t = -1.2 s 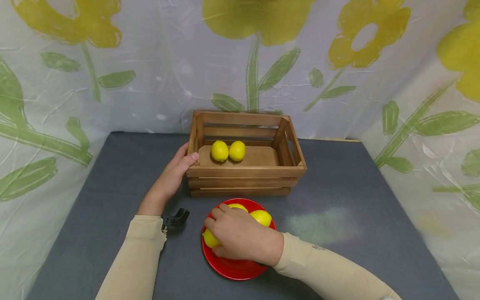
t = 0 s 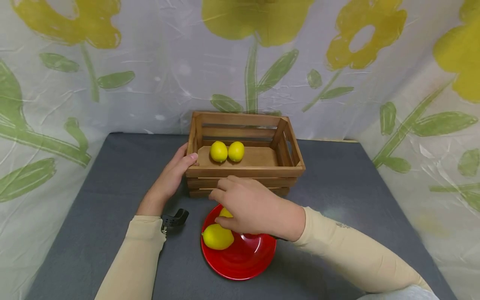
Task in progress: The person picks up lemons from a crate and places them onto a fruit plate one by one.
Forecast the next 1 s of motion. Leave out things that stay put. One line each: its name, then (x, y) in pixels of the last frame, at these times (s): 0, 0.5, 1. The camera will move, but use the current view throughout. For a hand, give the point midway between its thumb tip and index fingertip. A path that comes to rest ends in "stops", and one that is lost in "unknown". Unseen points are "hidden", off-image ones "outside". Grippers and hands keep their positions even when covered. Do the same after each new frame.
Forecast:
right hand: (212, 212) (218, 163) (227, 138)

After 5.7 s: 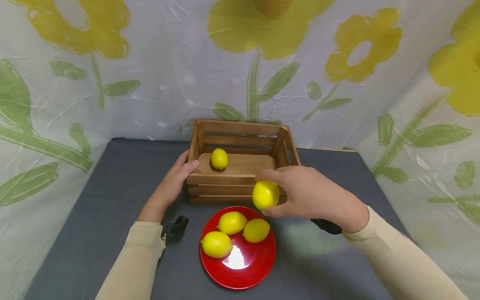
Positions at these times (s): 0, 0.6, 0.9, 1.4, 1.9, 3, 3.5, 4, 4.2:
yellow lemon: (265, 194) (270, 249) (270, 256) (267, 255) (263, 256) (257, 252) stops
right hand: (256, 198) (259, 253) (259, 260) (257, 260) (254, 261) (248, 252) (248, 231) (240, 189) (235, 173)

